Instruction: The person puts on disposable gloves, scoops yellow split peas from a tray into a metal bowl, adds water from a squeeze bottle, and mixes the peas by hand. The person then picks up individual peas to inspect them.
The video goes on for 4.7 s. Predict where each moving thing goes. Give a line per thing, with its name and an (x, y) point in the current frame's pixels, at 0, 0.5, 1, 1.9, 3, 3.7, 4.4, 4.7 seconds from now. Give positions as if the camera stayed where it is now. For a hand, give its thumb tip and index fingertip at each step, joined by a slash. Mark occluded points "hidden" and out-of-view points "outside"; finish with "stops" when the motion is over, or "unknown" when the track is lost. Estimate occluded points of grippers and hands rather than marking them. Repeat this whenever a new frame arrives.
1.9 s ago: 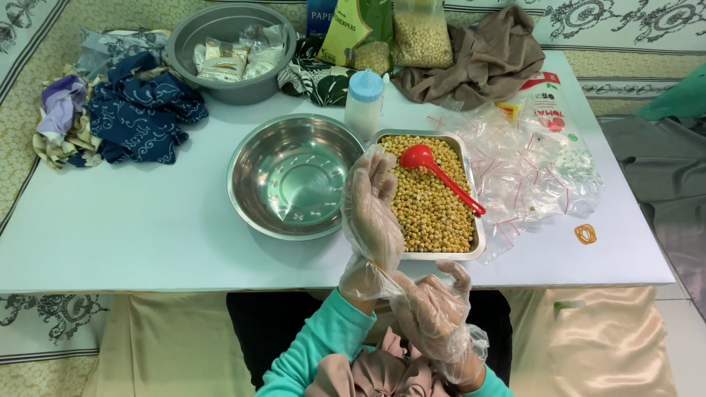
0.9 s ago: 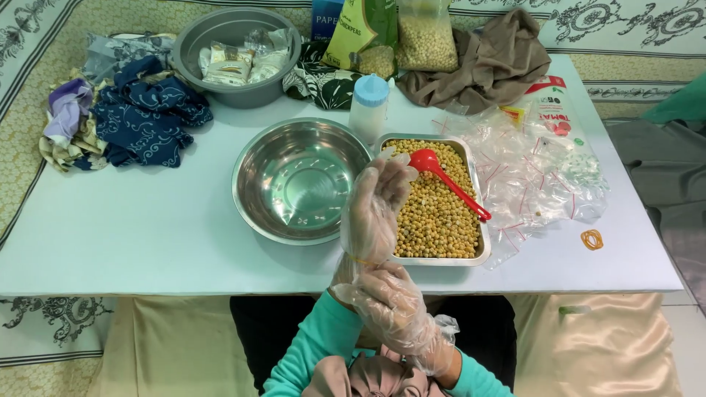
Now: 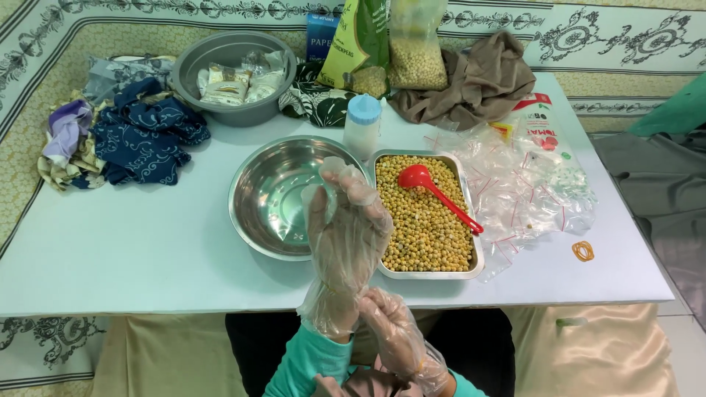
red plastic scoop: (432, 189) (432, 189) (432, 189) (432, 189) (432, 189) (433, 173) (424, 160) (416, 151)
left hand: (319, 191)/(324, 177) (316, 188)/(319, 172) (415, 192)/(425, 181) (408, 194)/(413, 177) (320, 195)/(332, 176) (370, 261)/(372, 248) (322, 254)/(333, 236) (314, 266)/(327, 248)
right hand: (361, 307)/(347, 305) (362, 317)/(357, 321) (392, 280)/(383, 279) (393, 277)/(394, 265) (353, 319)/(355, 290) (468, 223)/(464, 205) (469, 218)/(460, 199) (440, 198)/(442, 185)

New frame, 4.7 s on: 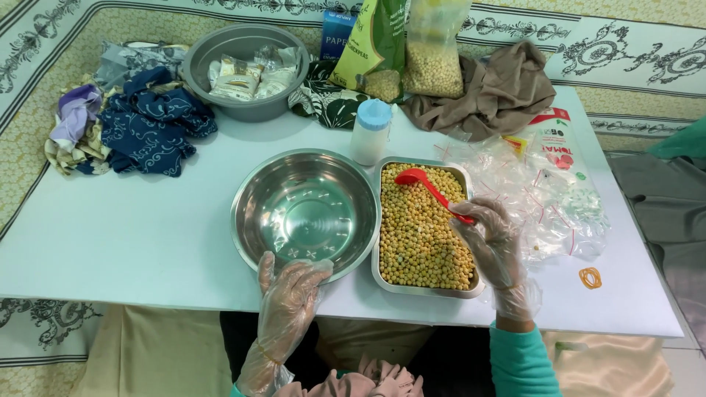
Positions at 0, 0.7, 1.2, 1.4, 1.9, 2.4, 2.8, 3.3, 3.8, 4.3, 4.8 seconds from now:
red plastic scoop: (430, 189) (470, 184) (472, 204) (474, 204) (474, 207) (360, 224) (300, 250) (471, 246) (451, 229) (466, 224) (476, 226)
left hand: (315, 288)/(329, 271) (390, 310)/(389, 295) (414, 279)/(415, 251) (416, 279)/(417, 251) (386, 250)/(401, 235) (294, 204)/(318, 194) (289, 218)/(299, 203) (349, 217)/(375, 194) (426, 199)/(422, 183) (413, 195)/(424, 181) (392, 198)/(411, 183)
right hand: (450, 225)/(453, 213) (477, 207)/(474, 195) (492, 198)/(490, 188) (505, 192)/(504, 184) (521, 193)/(519, 185) (412, 196)/(404, 188) (338, 278)/(320, 268) (491, 234)/(493, 223) (466, 204)/(461, 202) (508, 213)/(499, 207) (530, 216)/(524, 212)

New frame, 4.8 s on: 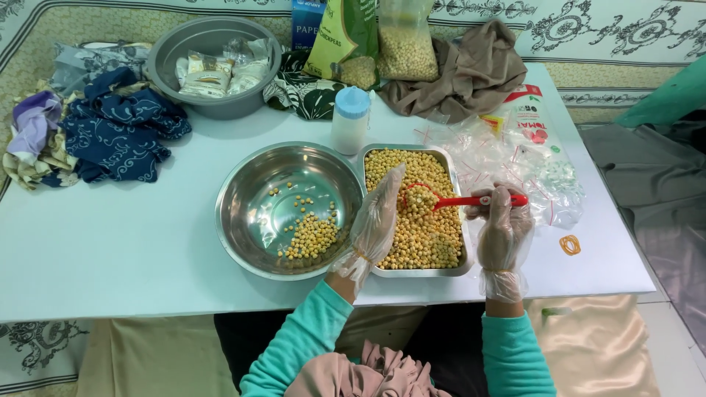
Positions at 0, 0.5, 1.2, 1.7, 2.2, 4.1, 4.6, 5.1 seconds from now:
red plastic scoop: (453, 202) (393, 189) (441, 173) (430, 196) (445, 191) (425, 200) (439, 202) (447, 201)
left hand: (370, 183)/(389, 166) (282, 181)/(307, 161) (328, 191)/(352, 169) (387, 195)/(383, 175) (394, 177)/(389, 167) (384, 197)/(386, 175) (408, 195)/(400, 170) (392, 190)/(392, 170)
right hand: (505, 189)/(499, 186) (438, 171)/(428, 166) (456, 187)/(454, 178) (447, 193)/(441, 186) (485, 178)/(482, 172) (442, 194)/(433, 192) (477, 186)/(464, 187) (490, 184)/(484, 179)

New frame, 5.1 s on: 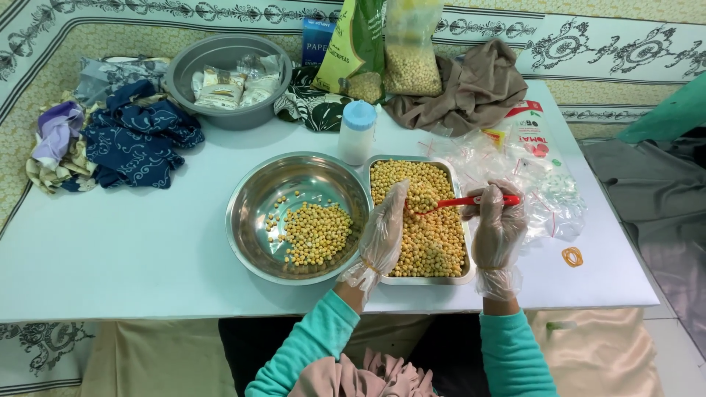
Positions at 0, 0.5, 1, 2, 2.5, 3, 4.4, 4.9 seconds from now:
red plastic scoop: (452, 203) (406, 197) (356, 202) (446, 202) (457, 198) (447, 196) (447, 170) (440, 197)
left hand: (400, 192)/(399, 174) (358, 197)/(358, 172) (290, 208)/(297, 182) (390, 204)/(397, 188) (408, 196)/(414, 184) (399, 193)/(403, 176) (357, 201)/(375, 176) (403, 211)/(406, 194)
right hand: (494, 187)/(488, 183) (441, 182)/(434, 177) (368, 224)/(358, 213) (473, 192)/(467, 189) (493, 186)/(492, 181) (488, 183)/(488, 178) (462, 186)/(456, 173) (455, 190)/(446, 191)

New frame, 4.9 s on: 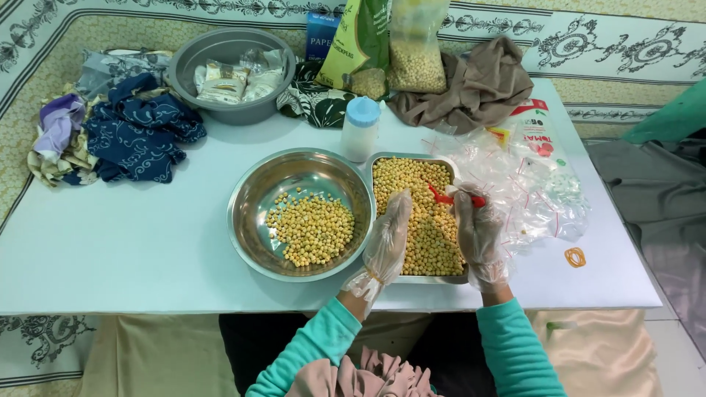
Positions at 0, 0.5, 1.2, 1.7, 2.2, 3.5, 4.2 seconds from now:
red plastic scoop: (445, 198) (459, 200) (435, 190) (358, 204) (452, 202) (424, 192) (450, 182)
left hand: (406, 212)/(410, 194) (404, 199)/(413, 185) (370, 189)/(369, 166) (288, 196)/(303, 170) (409, 204)/(410, 191) (384, 181)/(379, 163) (369, 196)/(377, 173)
right hand: (460, 192)/(451, 193) (500, 185)/(497, 183) (479, 176)/(474, 171) (369, 225)/(362, 212) (465, 202)/(459, 199) (464, 179)/(458, 174) (457, 197)/(457, 182)

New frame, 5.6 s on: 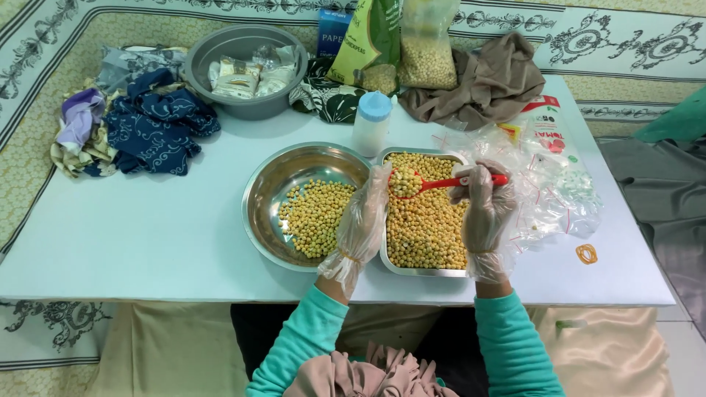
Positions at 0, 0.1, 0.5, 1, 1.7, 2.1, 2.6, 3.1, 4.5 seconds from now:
red plastic scoop: (438, 184) (412, 184) (383, 185) (461, 196) (470, 196) (443, 184) (364, 198) (445, 199) hidden
left hand: (381, 176)/(393, 160) (357, 167)/(371, 152) (296, 171)/(319, 160) (419, 197)/(417, 177) (436, 189)/(430, 171) (402, 170)/(399, 157) (316, 194)/(323, 178) (370, 285)/(376, 276) (294, 212)/(284, 193)
right hand: (482, 167)/(477, 163) (452, 168)/(446, 163) (395, 200)/(390, 184) (469, 196)/(468, 188) (512, 185)/(506, 183) (487, 170)/(480, 166) (373, 218)/(366, 204) (436, 237)/(427, 225) (339, 125)/(374, 104)

